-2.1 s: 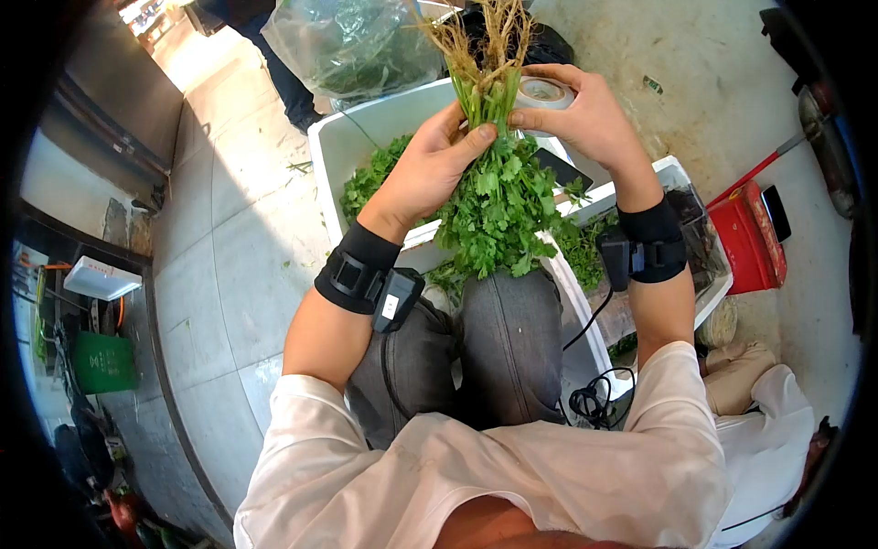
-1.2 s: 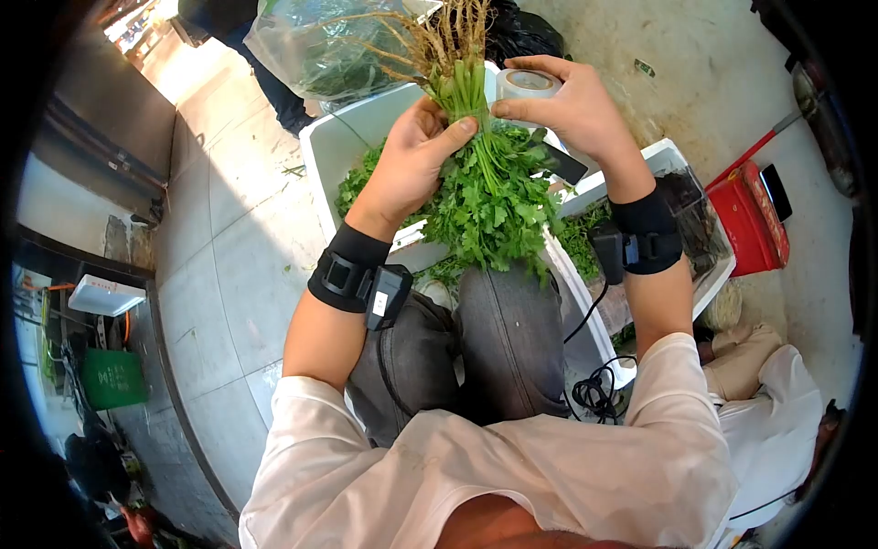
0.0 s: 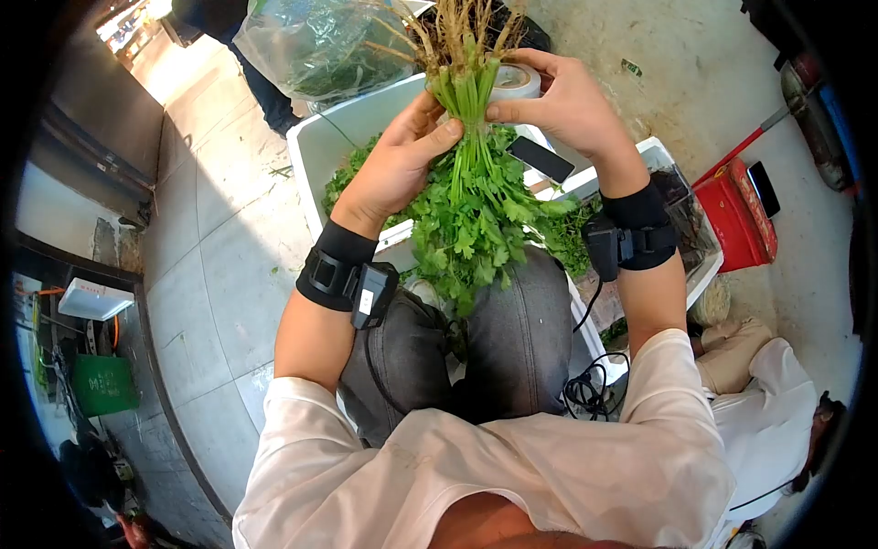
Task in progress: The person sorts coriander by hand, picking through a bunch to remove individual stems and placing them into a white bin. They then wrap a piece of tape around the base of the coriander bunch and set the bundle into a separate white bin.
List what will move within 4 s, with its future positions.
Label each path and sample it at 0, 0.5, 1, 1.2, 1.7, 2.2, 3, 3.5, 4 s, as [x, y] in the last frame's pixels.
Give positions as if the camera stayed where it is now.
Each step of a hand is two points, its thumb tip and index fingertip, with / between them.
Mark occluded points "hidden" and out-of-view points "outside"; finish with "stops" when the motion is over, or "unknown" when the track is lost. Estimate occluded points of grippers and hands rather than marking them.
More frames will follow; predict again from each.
large coriander bunch with roots: [472, 158] [463, 149] [459, 147] [469, 148] [445, 142] [426, 158] [428, 173] [426, 164] [416, 152]
roll of clear tape: [513, 82] [509, 77] [510, 78] [514, 84] [489, 95] [467, 108] [471, 104] [469, 109] [450, 101]
left hand: [456, 112]/[458, 72] [460, 107]/[461, 78] [447, 100]/[448, 76] [458, 109]/[463, 83] [451, 129]/[441, 93] [411, 132]/[412, 100] [419, 139]/[414, 108] [415, 140]/[416, 112] [413, 136]/[404, 103]
right hand: [490, 108]/[493, 59] [476, 99]/[494, 52] [488, 102]/[492, 56] [484, 107]/[495, 59] [449, 119]/[463, 72] [443, 124]/[443, 85] [439, 127]/[442, 83] [440, 123]/[438, 90] [420, 123]/[426, 84]

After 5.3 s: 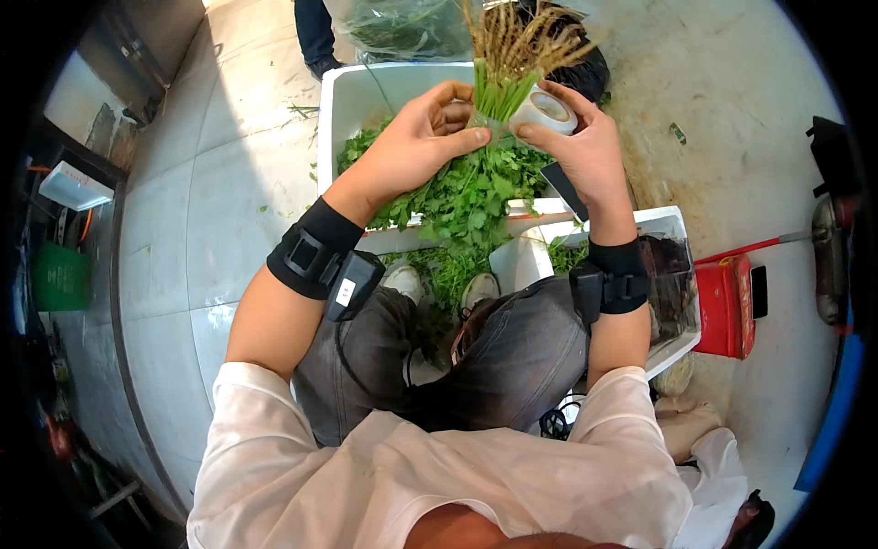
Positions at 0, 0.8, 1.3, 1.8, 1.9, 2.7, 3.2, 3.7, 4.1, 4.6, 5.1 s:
large coriander bunch with roots: [486, 151] [491, 149] [500, 145] [489, 161] [488, 167] [498, 162] [498, 150] [497, 173] [482, 136] [394, 103] [453, 101]
roll of clear tape: [545, 113] [543, 124] [548, 121] [545, 116] [545, 121] [544, 119] [540, 115] [535, 118] [566, 129] [616, 174] [614, 237]
left hand: [490, 127]/[489, 97] [494, 132]/[491, 90] [497, 135]/[498, 107] [494, 126]/[483, 84] [497, 134]/[492, 97] [502, 127]/[510, 108] [514, 130]/[508, 109] [517, 154]/[517, 139] [492, 101]/[494, 82] [416, 64]/[404, 60] [477, 75]/[454, 75]
right hand: [521, 123]/[538, 84] [513, 135]/[528, 94] [510, 128]/[537, 93] [519, 131]/[535, 84] [515, 134]/[534, 92] [525, 133]/[546, 91] [522, 128]/[551, 92] [527, 131]/[549, 104] [555, 133]/[579, 107] [619, 168]/[618, 149] [614, 233]/[614, 216]

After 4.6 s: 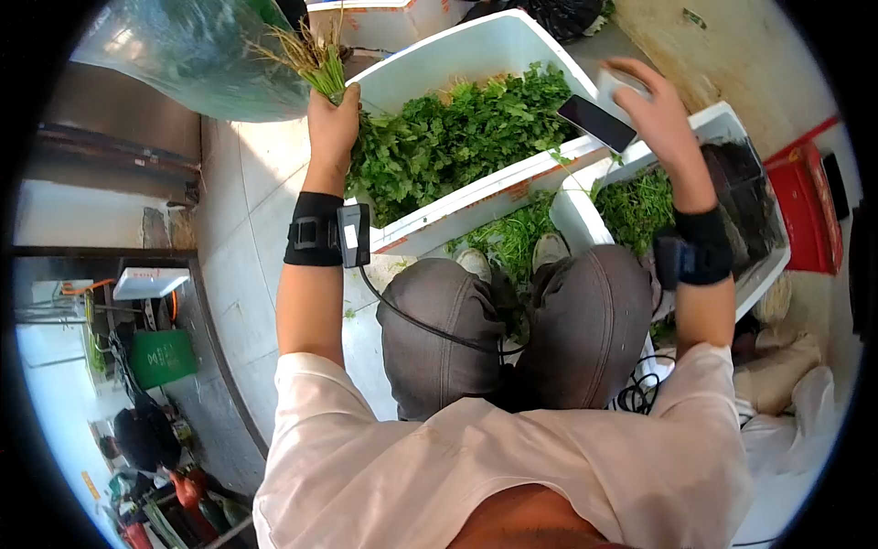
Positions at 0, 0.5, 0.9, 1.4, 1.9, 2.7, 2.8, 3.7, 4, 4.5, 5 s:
large coriander bunch with roots: [359, 121] [438, 80] [469, 128] hidden hidden hidden hidden hidden hidden hidden hidden
roll of clear tape: [620, 91] [658, 162] [669, 191] [661, 207] [585, 159] hidden hidden [577, 155] stops
black smartphone: [597, 124] [597, 124] [597, 124] [597, 124] [597, 124] [616, 129] [615, 128] hidden hidden hidden hidden
left hand: [357, 77]/[348, 77] [446, 45]/[428, 54] [462, 125]/[449, 99] [442, 127]/[424, 106] [511, 113]/[524, 95] [643, 114]/[647, 108] [635, 113]/[636, 105] [672, 195]/[676, 197] [668, 226]/[666, 228] [667, 231]/[666, 234] [690, 225]/[689, 230]
right hand: [614, 83]/[608, 61] [654, 158]/[649, 138] [662, 191]/[659, 163] [653, 209]/[664, 177] [576, 171]/[585, 133] [571, 169]/[575, 142] [572, 174]/[575, 146] [705, 255]/[709, 241] [703, 265]/[708, 248] [706, 241]/[709, 238] [697, 237]/[699, 237]

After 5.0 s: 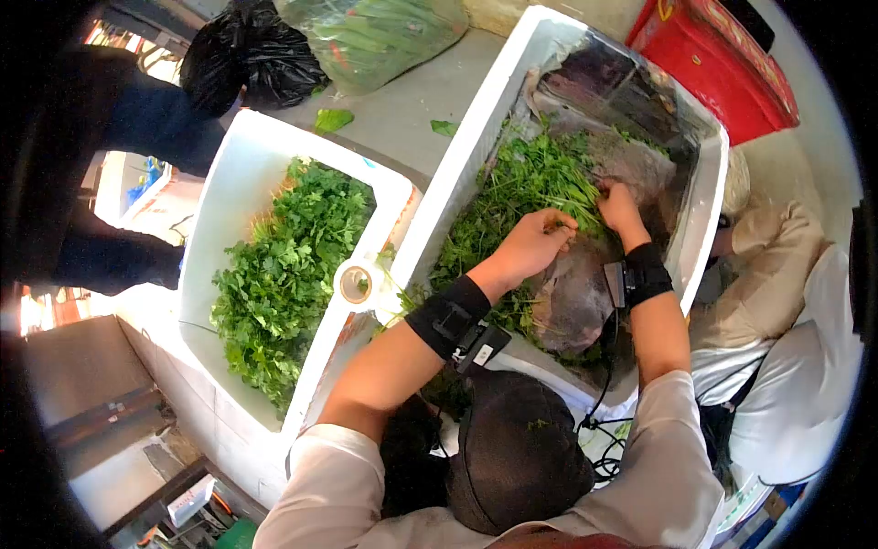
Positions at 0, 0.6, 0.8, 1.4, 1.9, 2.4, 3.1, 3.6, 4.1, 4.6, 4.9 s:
coriander sprigs with long roots: hidden hidden [576, 210] [544, 175] [557, 186] [558, 188] [500, 233] [303, 320] [213, 362] [203, 339] [221, 333]
left hand: [568, 227]/[573, 227] [543, 188]/[544, 167] [572, 205]/[572, 185] [548, 178]/[538, 167] [558, 197]/[550, 186] [554, 201]/[547, 189] [486, 262]/[486, 237] [211, 339]/[204, 312] [205, 368]/[200, 350] [200, 346]/[201, 334] [205, 334]/[204, 323]
right hand: [598, 191]/[601, 187] [600, 191]/[600, 174] [597, 210]/[598, 189] [600, 172]/[613, 143] [584, 178]/[584, 164] [574, 182]/[574, 173] [556, 282]/[554, 216] [596, 484]/[603, 442] [489, 521]/[510, 479] [485, 419]/[514, 362] [493, 370]/[500, 307]

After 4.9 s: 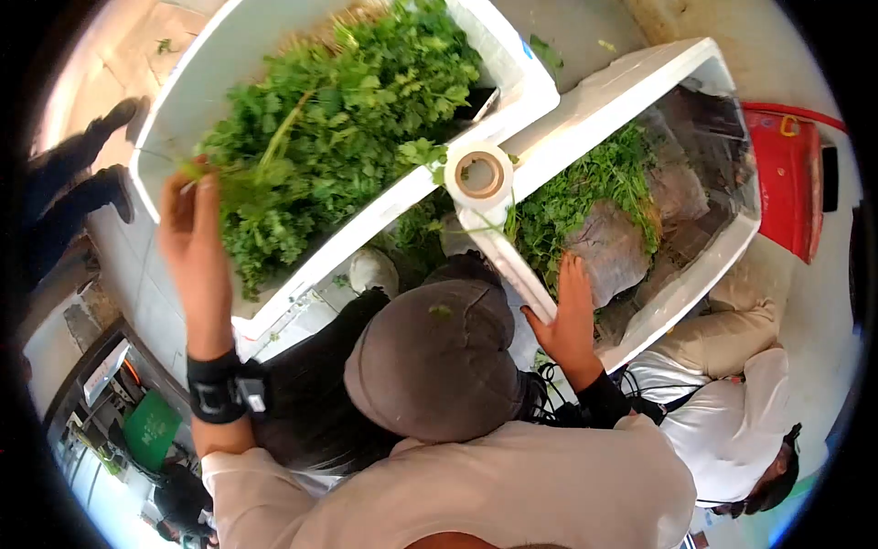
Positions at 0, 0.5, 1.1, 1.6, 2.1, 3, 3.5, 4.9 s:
black smartphone: [479, 103] [479, 103] [465, 106] [454, 108] [450, 105] [532, 147] [561, 176] [561, 176]
coriander sprigs with long roots: [226, 178] [257, 154] [266, 64] [231, 67] [194, 72] [214, 72] [494, 303] [336, 513]
left hand: [202, 178]/[201, 159] [240, 146]/[238, 124] [260, 70]/[259, 58] [223, 68]/[215, 62] [200, 86]/[194, 78] [207, 72]/[213, 51] [467, 277]/[487, 135] outside/[289, 532]
right hand: [528, 307]/[568, 253] [540, 304]/[564, 250] [457, 112]/[469, 101] [456, 126]/[481, 104] [455, 125]/[479, 106] [551, 200]/[576, 125] [669, 369]/[763, 305] outside

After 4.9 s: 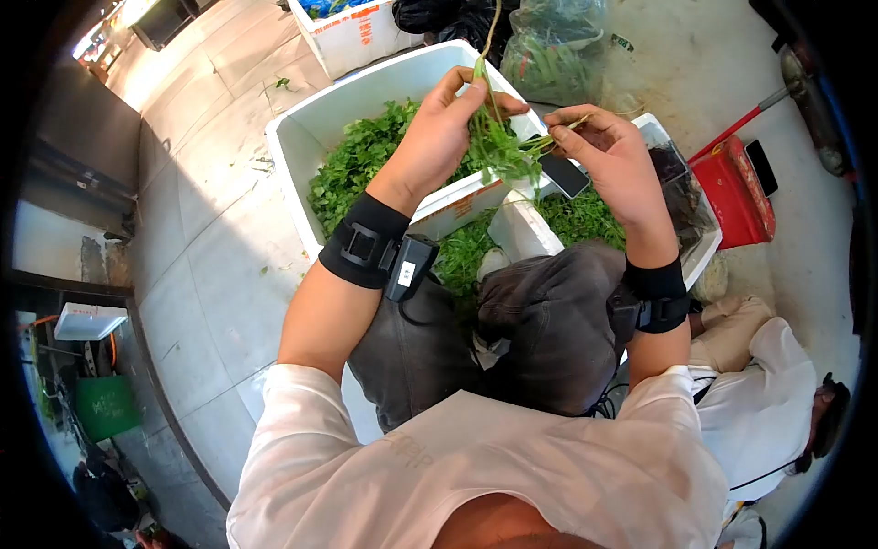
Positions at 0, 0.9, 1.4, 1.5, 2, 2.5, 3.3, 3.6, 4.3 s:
coriander sprigs with long roots: [494, 126] [507, 130] [498, 146] [499, 143] [504, 132] [498, 117] [496, 114] stops
left hand: [483, 76]/[501, 83] [528, 127]/[528, 126] [518, 114]/[529, 116] [517, 112]/[528, 112] [515, 101]/[518, 102] stops
right hand: [561, 120]/[551, 110] [546, 112]/[550, 86] [546, 116]/[572, 75] [543, 117]/[569, 72] [525, 128]/[534, 109] [537, 120]/[536, 111] [538, 125]/[539, 118] [537, 122]/[535, 113] [539, 125]/[543, 119]

